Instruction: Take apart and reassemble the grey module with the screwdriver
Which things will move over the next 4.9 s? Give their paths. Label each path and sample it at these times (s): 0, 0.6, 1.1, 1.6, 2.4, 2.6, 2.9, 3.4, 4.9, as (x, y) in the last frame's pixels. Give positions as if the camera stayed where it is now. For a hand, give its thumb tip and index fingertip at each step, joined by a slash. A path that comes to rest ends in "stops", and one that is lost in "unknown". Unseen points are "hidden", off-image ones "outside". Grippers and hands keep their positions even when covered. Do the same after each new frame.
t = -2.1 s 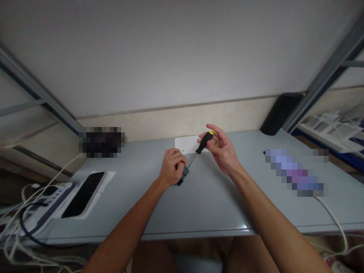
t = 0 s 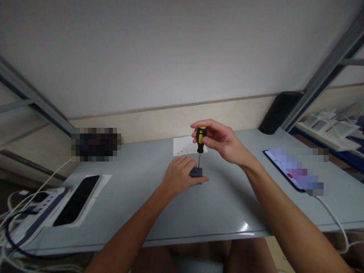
black and yellow screwdriver: (201, 141) (210, 139) (211, 139) (211, 138) (210, 135) (213, 138) (213, 138) (214, 139) (215, 132)
left hand: (210, 180)/(194, 172) (212, 178)/(196, 172) (213, 178)/(197, 170) (212, 177)/(198, 170) (212, 177)/(198, 170) (211, 177)/(199, 170) (212, 177)/(199, 170) (212, 177)/(199, 170) (195, 161)/(196, 164)
right hand: (200, 141)/(194, 131) (214, 135)/(209, 132) (209, 138)/(208, 129) (216, 133)/(211, 127) (215, 130)/(209, 124) (213, 134)/(214, 127) (213, 134)/(214, 128) (216, 132)/(218, 129) (214, 131)/(219, 118)

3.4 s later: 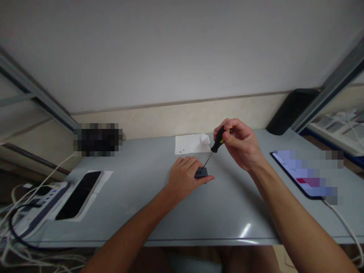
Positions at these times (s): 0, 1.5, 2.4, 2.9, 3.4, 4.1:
black and yellow screwdriver: (219, 140) (220, 131) (206, 142) (208, 139) (217, 135) (223, 153)
left hand: (214, 178)/(201, 170) (197, 161)/(198, 164) (179, 149)/(180, 151) (185, 151)/(185, 152) (181, 147)/(182, 149) (192, 174)/(196, 164)
right hand: (222, 132)/(224, 129) (219, 130)/(224, 117) (203, 142)/(210, 135) (206, 140)/(213, 134) (217, 131)/(222, 126) (216, 150)/(217, 146)

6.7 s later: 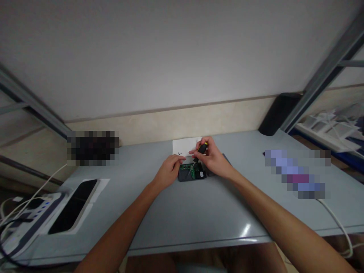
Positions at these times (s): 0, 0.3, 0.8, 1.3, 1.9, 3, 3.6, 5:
black and yellow screwdriver: (201, 152) (200, 151) (213, 142) (223, 139) (207, 145) (200, 150) (198, 151) (188, 145)
left hand: (179, 161)/(187, 161) (183, 162)/(188, 162) (185, 160)/(185, 164) (193, 150)/(194, 153) (178, 160)/(182, 162) (181, 163)/(184, 168) stops
right hand: (193, 152)/(202, 145) (193, 152)/(202, 145) (208, 138)/(219, 135) (218, 133)/(229, 131) (200, 143)/(209, 138) (193, 150)/(200, 145) (190, 153)/(195, 148) (188, 145)/(183, 139)

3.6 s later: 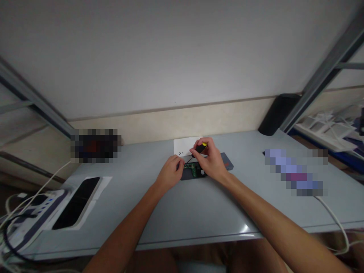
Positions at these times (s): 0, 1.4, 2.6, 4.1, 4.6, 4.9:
black and yellow screwdriver: (199, 149) (190, 143) stops
right hand: (192, 151)/(196, 147) (189, 143)/(185, 138) (191, 142)/(190, 136) (191, 141)/(191, 135) (191, 142)/(188, 136) (191, 143)/(189, 138)

